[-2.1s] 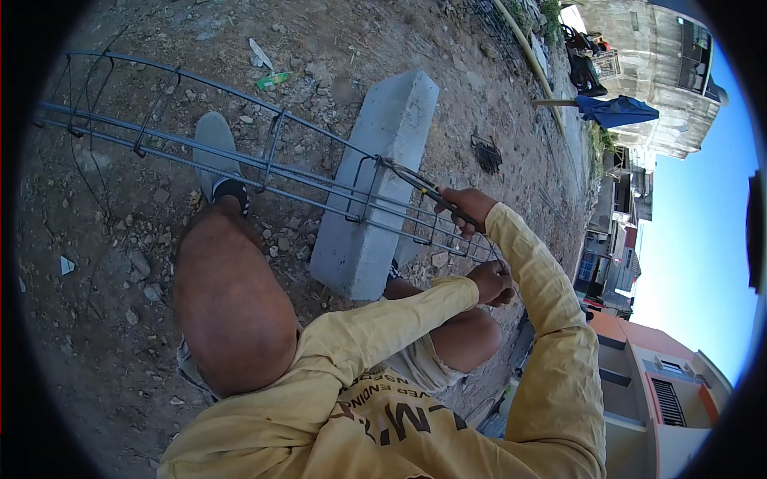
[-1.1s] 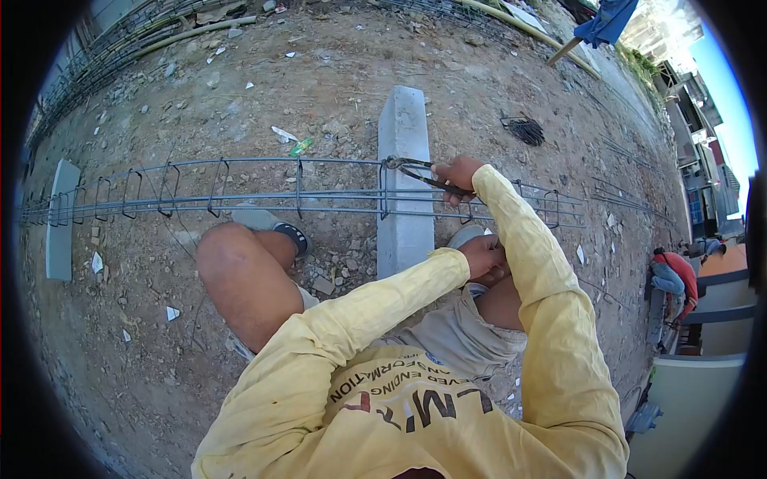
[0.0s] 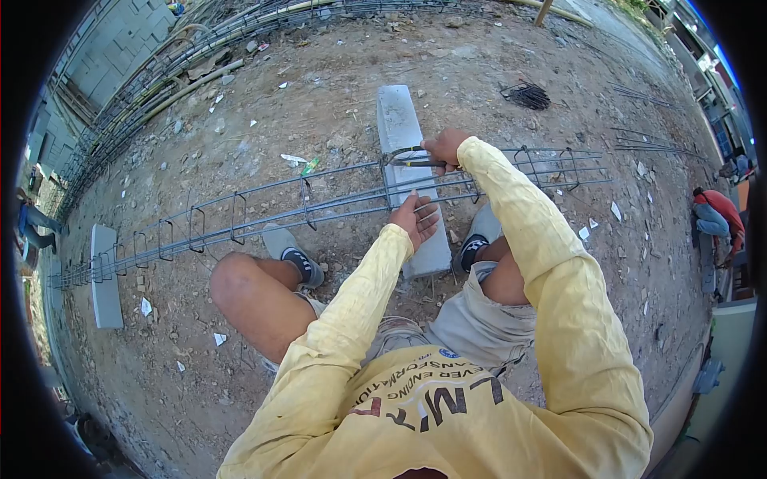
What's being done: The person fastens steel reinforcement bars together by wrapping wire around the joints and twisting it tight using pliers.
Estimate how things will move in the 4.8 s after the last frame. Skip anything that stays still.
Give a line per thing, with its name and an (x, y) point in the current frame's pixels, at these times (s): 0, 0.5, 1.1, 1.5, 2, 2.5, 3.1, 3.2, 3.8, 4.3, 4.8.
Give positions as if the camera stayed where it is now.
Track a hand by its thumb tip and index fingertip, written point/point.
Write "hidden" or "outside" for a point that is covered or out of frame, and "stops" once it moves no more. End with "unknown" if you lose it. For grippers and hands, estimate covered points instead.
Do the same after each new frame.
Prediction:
long pincer pliers with black and yellow handles: (422, 157) (417, 163) (420, 162) (417, 163) (423, 163) (421, 153) (420, 155) (419, 151) (411, 160) (427, 125) (525, 24)
left hand: (413, 193)/(427, 202) (406, 162)/(424, 165) (408, 160)/(419, 159) (402, 159)/(418, 157) (409, 158)/(420, 153) (405, 142)/(422, 146) (408, 147)/(424, 147) (407, 144)/(424, 144) (410, 168)/(419, 168) (385, 166)/(392, 161) (402, 166)/(413, 165)
right hand: (424, 145)/(438, 166) (423, 156)/(437, 167) (460, 154)/(455, 151) (441, 203)/(435, 207) (463, 163)/(464, 156) (438, 156)/(441, 144) (424, 169)/(433, 160) (424, 157)/(439, 147) (417, 143)/(429, 134) (448, 112)/(466, 114) (520, 53)/(509, 54)

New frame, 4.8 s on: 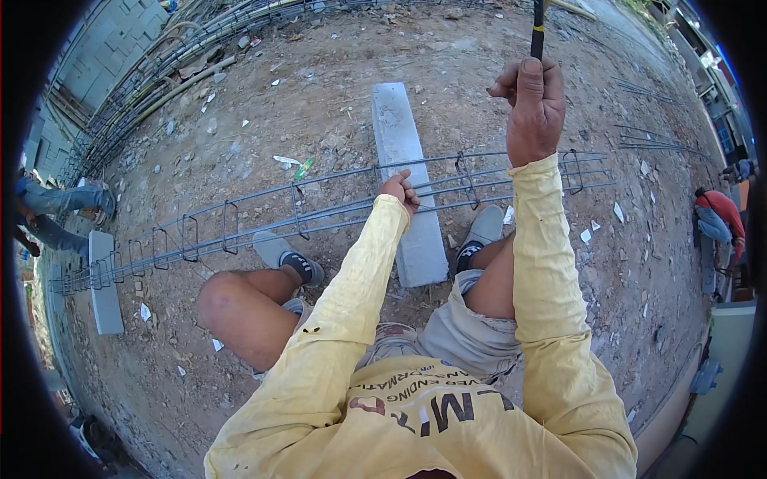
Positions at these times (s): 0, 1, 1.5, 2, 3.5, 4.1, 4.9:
long pincer pliers with black and yellow handles: (538, 26) (359, 172) (353, 226) (370, 211) (373, 204) stops
length of thin tie wire: hidden hidden (336, 242) (313, 244) (312, 240) (308, 250) (298, 250)
left hand: (397, 173)/(409, 172) (304, 228)/(310, 222) (303, 232)/(310, 226) (297, 233)/(300, 233) (315, 244)/(313, 240) (309, 250)/(312, 250) (290, 239)/(288, 242)
right hand: (533, 63)/(518, 62) (366, 189)/(379, 187) (344, 246)/(349, 234) (360, 201)/(364, 199) (314, 235)/(316, 233) (309, 250)/(307, 245) (313, 256)/(306, 252)

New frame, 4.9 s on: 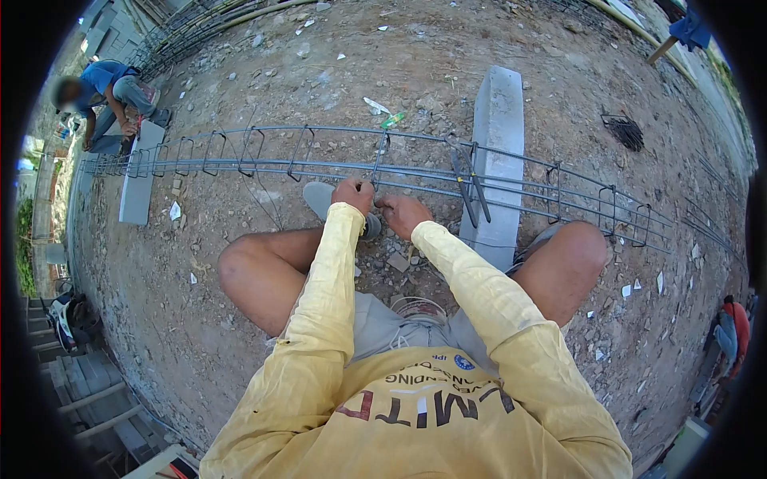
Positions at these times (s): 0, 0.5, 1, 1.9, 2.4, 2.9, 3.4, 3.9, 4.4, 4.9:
left hand: (368, 185)/(364, 187) (367, 182)/(362, 187) (364, 182)/(361, 186) (360, 174)/(361, 181) (360, 175)/(359, 177) (360, 185)/(362, 188) (362, 184)/(365, 189) (367, 188)/(366, 196) (362, 186)/(367, 193) (371, 189)/(374, 199)
right hand: (389, 211)/(381, 204) (386, 205)/(384, 191) (385, 202)/(376, 181) (387, 205)/(377, 183) (386, 206)/(377, 185) (387, 205)/(377, 184) (388, 205)/(379, 184) (387, 212)/(376, 188) (383, 221)/(376, 202) (370, 224)/(370, 200)

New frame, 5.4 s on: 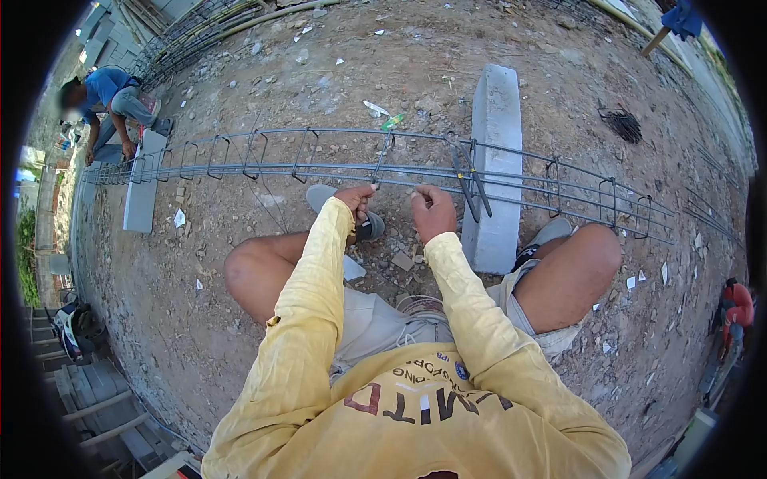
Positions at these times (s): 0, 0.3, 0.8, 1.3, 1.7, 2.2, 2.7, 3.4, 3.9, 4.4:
long pincer pliers with black and yellow handles: (467, 177) (468, 175) (429, 193) (383, 240) (379, 232) (378, 232) (379, 231) (386, 234) stops
left hand: (374, 186)/(366, 196) (374, 187)/(364, 197) (378, 169)/(367, 162) (378, 177)/(366, 167) (375, 176)/(365, 164) (377, 177)/(366, 167) (374, 176)/(363, 166) (376, 176)/(366, 167) (374, 175)/(369, 164) (375, 172)/(372, 164)
right hand: (415, 198)/(420, 190) (460, 200)/(467, 179) (425, 214)/(428, 210) (375, 262)/(381, 252) (368, 257)/(377, 244) (369, 250)/(376, 241) (378, 242)/(383, 238) (382, 236)/(375, 246) (389, 239)/(386, 245) (393, 229)/(386, 248)

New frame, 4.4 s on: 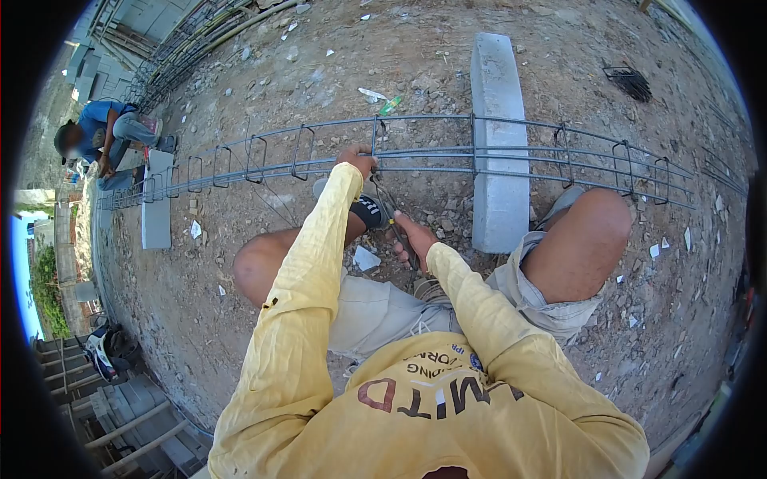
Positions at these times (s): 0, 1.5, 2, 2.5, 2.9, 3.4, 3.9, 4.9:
left hand: (374, 161)/(371, 153) (375, 163)/(370, 155) (375, 162)/(371, 153) (373, 161)/(370, 153) (373, 160)/(372, 152) (374, 160)/(371, 151) (374, 162)/(372, 154) (393, 177)/(403, 196)
right hand: (396, 217)/(392, 237) (399, 219)/(396, 240) (404, 235)/(423, 217) (406, 224)/(410, 236) (399, 222)/(391, 242) (399, 227)/(402, 227) (396, 229)/(405, 238) (390, 237)/(394, 242)

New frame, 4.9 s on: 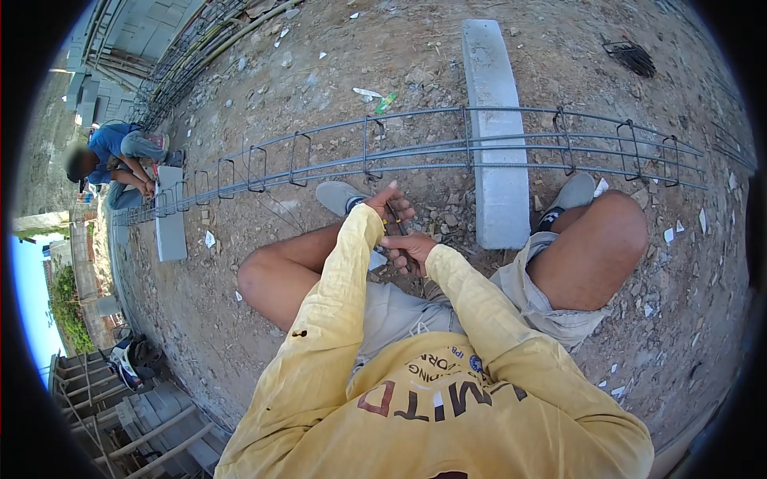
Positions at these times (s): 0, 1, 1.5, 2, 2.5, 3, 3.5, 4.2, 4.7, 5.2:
long pincer pliers with black and yellow handles: (397, 222) (400, 223) (396, 218) (401, 223) (404, 224) (403, 232) (402, 221) (389, 219) (405, 176) (399, 133)
length of thin tie wire: hidden hidden hidden hidden hidden hidden hidden (367, 208) (344, 194) (248, 124)
left hand: (386, 178)/(398, 196) (385, 184)/(394, 195) (393, 188)/(380, 202) (385, 179)/(394, 193) (395, 179)/(389, 199) (389, 186)/(382, 197) (382, 192)/(377, 199) (371, 202)/(376, 201) (324, 176)/(332, 169) (261, 131)/(269, 118)
right hand: (384, 240)/(389, 244) (388, 245)/(392, 252) (390, 240)/(399, 232) (387, 249)/(389, 254) (397, 236)/(407, 229) (396, 258)/(402, 244) (398, 233)/(407, 246) (395, 240)/(393, 217) (391, 205)/(400, 179) (376, 173)/(382, 171)

